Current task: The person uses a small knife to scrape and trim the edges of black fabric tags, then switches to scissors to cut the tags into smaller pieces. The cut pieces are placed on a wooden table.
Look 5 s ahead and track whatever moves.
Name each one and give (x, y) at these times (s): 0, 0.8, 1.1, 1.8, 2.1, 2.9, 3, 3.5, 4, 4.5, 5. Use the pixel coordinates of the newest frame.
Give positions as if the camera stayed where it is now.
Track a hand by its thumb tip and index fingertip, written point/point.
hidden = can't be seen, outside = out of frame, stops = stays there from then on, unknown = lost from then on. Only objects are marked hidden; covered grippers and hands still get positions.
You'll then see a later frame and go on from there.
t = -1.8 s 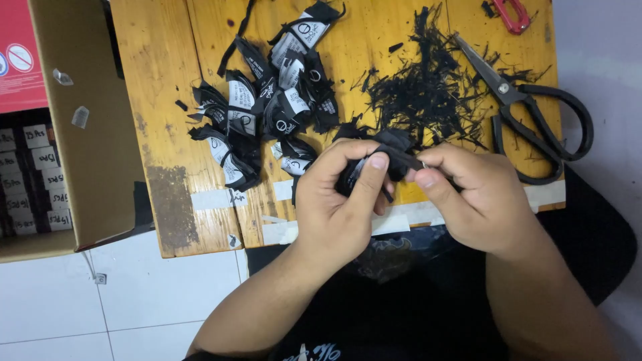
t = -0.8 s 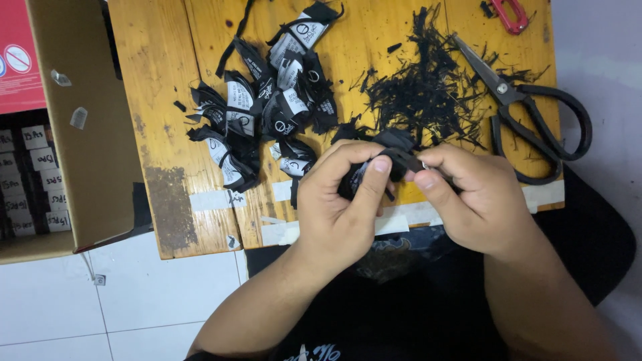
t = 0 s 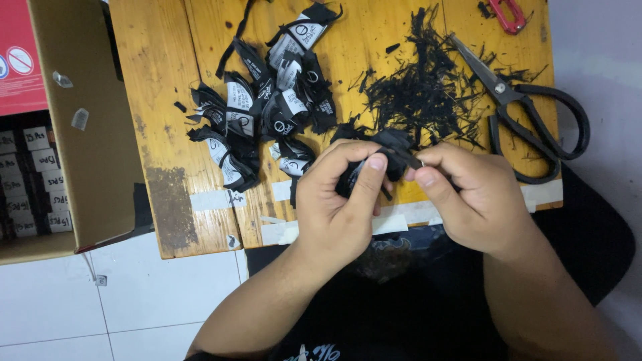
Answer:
bundle of black fabric tags: (369, 166) (376, 168) (376, 169) (384, 172) (385, 167) (378, 166) (372, 164) (364, 162) stops
small dark thread snips: (413, 161) (413, 164) (444, 143) (461, 164) (461, 163) (457, 163) (445, 159) (418, 160) stops
left hand: (379, 156)/(388, 157) (386, 162)/(395, 160) (383, 160)/(396, 153) (387, 172)/(400, 166) (388, 173)/(386, 151) (391, 162)/(392, 164) (384, 159)/(385, 161) (375, 156)/(380, 154) (377, 158)/(381, 154) (375, 159)/(383, 154) (372, 156)/(380, 154)
right hand: (420, 172)/(409, 172) (418, 174)/(413, 173) (451, 155)/(428, 164) (423, 160)/(423, 150) (414, 164)/(425, 154) (441, 169)/(434, 146) (457, 171)/(423, 159) (424, 171)/(410, 165) stops

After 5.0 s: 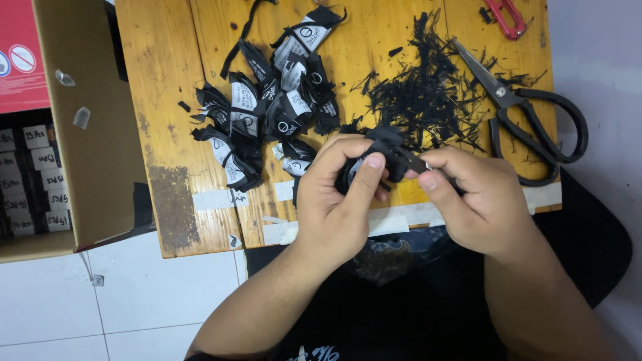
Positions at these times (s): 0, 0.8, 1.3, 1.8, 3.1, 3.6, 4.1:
bundle of black fabric tags: (368, 162) (370, 164) (375, 167) (373, 166) (380, 170) (378, 165) (391, 175)
small dark thread snips: (417, 164) (417, 163) (415, 164) (416, 163) (415, 163) (456, 138) (464, 166)
left hand: (376, 158)/(383, 156) (378, 157)/(386, 155) (384, 160)/(392, 155) (381, 158)/(388, 156) (391, 162)/(403, 164) (386, 155)/(392, 159) (406, 172)/(411, 170)
right hand: (423, 175)/(411, 171) (422, 174)/(411, 170) (422, 174)/(410, 170) (423, 173)/(408, 169) (423, 174)/(414, 172) (465, 147)/(435, 155) (431, 166)/(427, 150)

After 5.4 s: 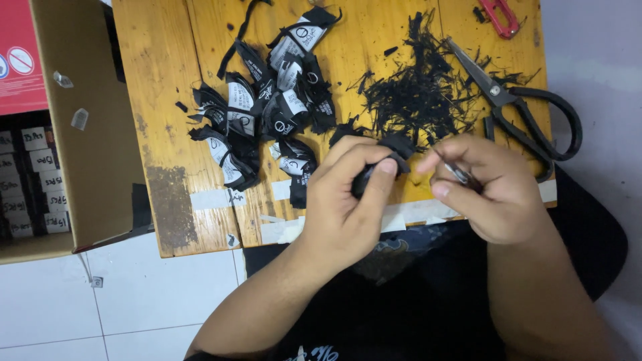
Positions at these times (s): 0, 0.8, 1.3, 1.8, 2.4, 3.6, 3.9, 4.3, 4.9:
bundle of black fabric tags: (378, 169) (377, 166) (380, 167) (384, 166) (392, 165) (368, 165) (362, 165) stops
small dark thread snips: (456, 172) (413, 162) (411, 163) (445, 147) (463, 158) (435, 156) (413, 154) (412, 161) (412, 161)
left hand: (389, 161)/(397, 161) (383, 159)/(398, 153) (387, 162)/(399, 155) (383, 158)/(401, 156) (393, 176)/(412, 175) (380, 157)/(381, 152) (372, 154)/(374, 148) (382, 158)/(388, 151) (377, 154)/(380, 150)
right hand: (431, 182)/(421, 170) (417, 174)/(409, 169) (418, 172)/(410, 172) (451, 160)/(426, 163) (419, 158)/(436, 147) (448, 161)/(416, 166) (429, 163)/(409, 172) (418, 170)/(408, 173) (419, 170)/(409, 172)

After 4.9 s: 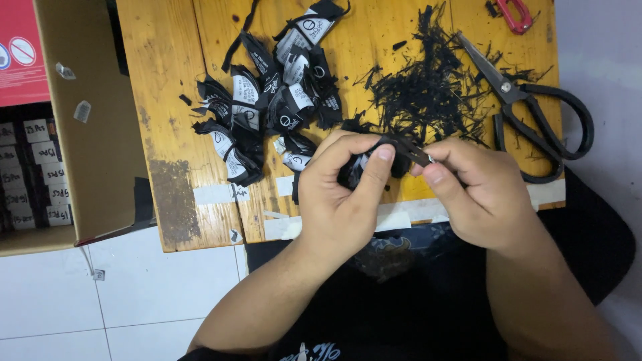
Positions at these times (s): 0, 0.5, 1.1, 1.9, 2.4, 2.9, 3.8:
left hand: (385, 149)/(388, 146) (385, 149)/(389, 149) (377, 148)/(392, 154) (381, 150)/(390, 151) (387, 152)/(401, 158) (391, 152)/(407, 158) (394, 153)/(405, 151)

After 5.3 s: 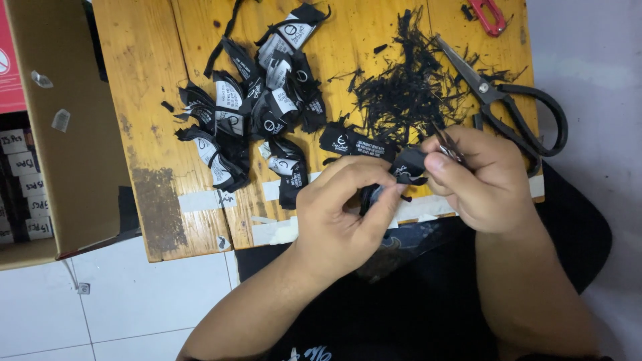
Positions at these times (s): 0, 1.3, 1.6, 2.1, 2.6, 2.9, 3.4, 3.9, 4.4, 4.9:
bundle of black fabric tags: (390, 180) (387, 176) (389, 177) (386, 181) (396, 184) (385, 183) (370, 179) (359, 179) (353, 183) (354, 185)
small dark thread snips: (448, 148) (455, 166) (451, 167) (447, 165) (464, 149) (460, 152) (445, 158) (424, 165) (409, 174) (405, 177)
left hand: (400, 184)/(394, 186) (394, 176)/(377, 181) (391, 174)/(376, 182) (398, 177)/(385, 178) (414, 194)/(418, 164) (401, 191)/(410, 176) (393, 170)/(390, 179) (379, 169)/(385, 173) (379, 173)/(378, 165) (385, 174)/(389, 173)
right hand: (434, 160)/(423, 165) (410, 169)/(418, 163) (402, 172)/(416, 167) (406, 168)/(413, 165) (423, 163)/(424, 155) (416, 166)/(423, 162) (413, 166)/(415, 155) (432, 174)/(413, 181) (419, 187)/(397, 190) (414, 190)/(401, 193)

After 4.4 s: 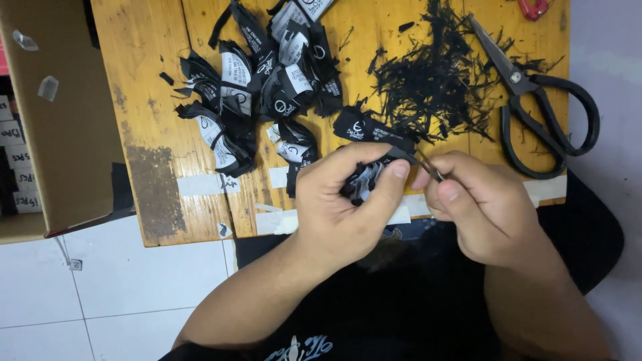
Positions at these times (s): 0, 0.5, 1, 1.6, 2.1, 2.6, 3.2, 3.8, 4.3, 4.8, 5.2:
left hand: (404, 167)/(402, 157) (410, 169)/(414, 167) (409, 168)/(412, 167) (409, 165)/(411, 160) (407, 166)/(410, 164) (406, 163)/(408, 164) (403, 163)/(410, 163) (414, 168)/(420, 169) (409, 167)/(415, 165) stops
right hand: (443, 184)/(415, 185) (436, 187)/(419, 187) (436, 189)/(417, 187) (439, 185)/(418, 191) (437, 187)/(416, 188) (435, 187)/(411, 186) (441, 185)/(413, 186) (439, 181)/(427, 201) (448, 183)/(417, 189) stops

